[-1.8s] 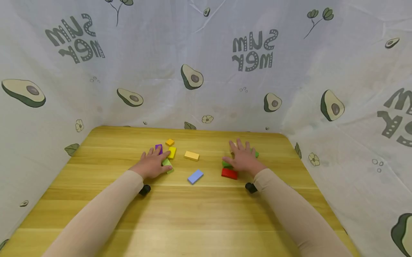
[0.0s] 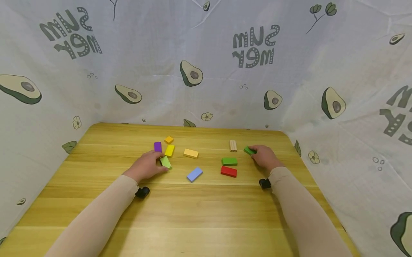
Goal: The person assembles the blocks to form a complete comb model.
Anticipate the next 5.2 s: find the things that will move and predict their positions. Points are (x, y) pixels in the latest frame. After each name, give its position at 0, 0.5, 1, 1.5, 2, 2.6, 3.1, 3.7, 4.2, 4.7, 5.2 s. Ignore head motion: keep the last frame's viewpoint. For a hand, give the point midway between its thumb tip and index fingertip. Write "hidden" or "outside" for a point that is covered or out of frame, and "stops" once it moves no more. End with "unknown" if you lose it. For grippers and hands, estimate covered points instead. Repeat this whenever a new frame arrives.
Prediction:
dark green rectangular block: (250, 151) (250, 151) (250, 151) (235, 141) (206, 136) (204, 141) stops

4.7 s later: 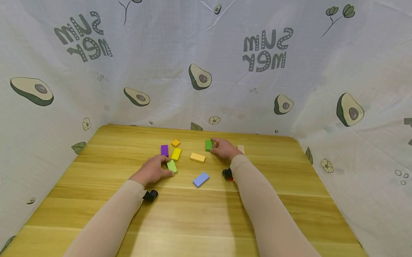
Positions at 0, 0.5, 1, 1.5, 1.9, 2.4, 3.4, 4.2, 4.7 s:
light green rectangular block: (172, 166) (172, 166) (172, 167) (172, 166) (172, 166) (172, 166) (177, 162) (207, 155) (211, 157)
left hand: (179, 167) (179, 167) (179, 167) (179, 167) (179, 167) (179, 167) (183, 164) (214, 155) (218, 158)
right hand: (218, 144) (220, 144) (241, 143) (249, 149) stops

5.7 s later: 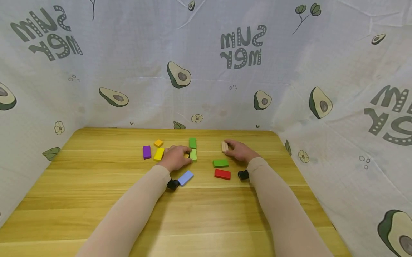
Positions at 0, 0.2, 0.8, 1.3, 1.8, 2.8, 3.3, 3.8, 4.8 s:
left hand: (199, 156) (200, 155) (199, 155) (199, 154) (196, 154) (190, 176) (193, 179) (193, 179) (196, 183)

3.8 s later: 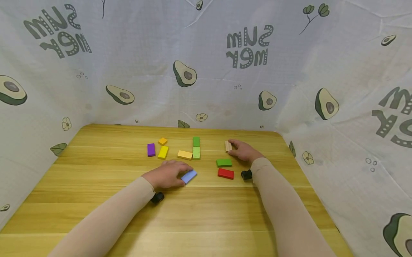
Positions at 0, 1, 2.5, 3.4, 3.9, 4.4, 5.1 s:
light blue rectangular block: (189, 176) (192, 180) (195, 173) (197, 167) stops
left hand: (197, 178) (200, 181) (203, 175) (205, 168) stops

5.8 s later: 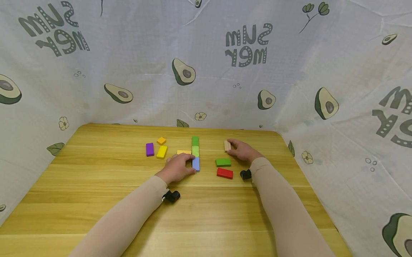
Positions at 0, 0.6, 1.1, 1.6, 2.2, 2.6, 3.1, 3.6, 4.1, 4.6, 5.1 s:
small orange square block: (161, 141) (161, 141) (161, 141) (161, 141) (161, 141) (161, 141) (161, 140) (160, 140) (159, 138) (165, 144) (181, 160)
left hand: (203, 165) (203, 164) (188, 149) (169, 139) (167, 140) (166, 140) (167, 141) (166, 141) (165, 139) (171, 145) (187, 160)

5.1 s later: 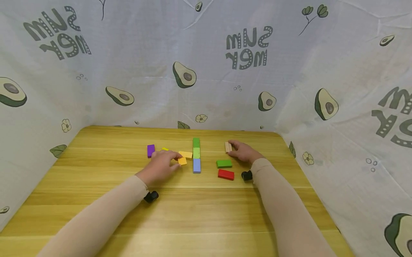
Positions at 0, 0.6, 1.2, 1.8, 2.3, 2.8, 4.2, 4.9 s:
small orange square block: (182, 161) (193, 177) (196, 180) (196, 178) (197, 177) stops
left hand: (188, 162) (199, 178) (202, 181) (203, 180) stops

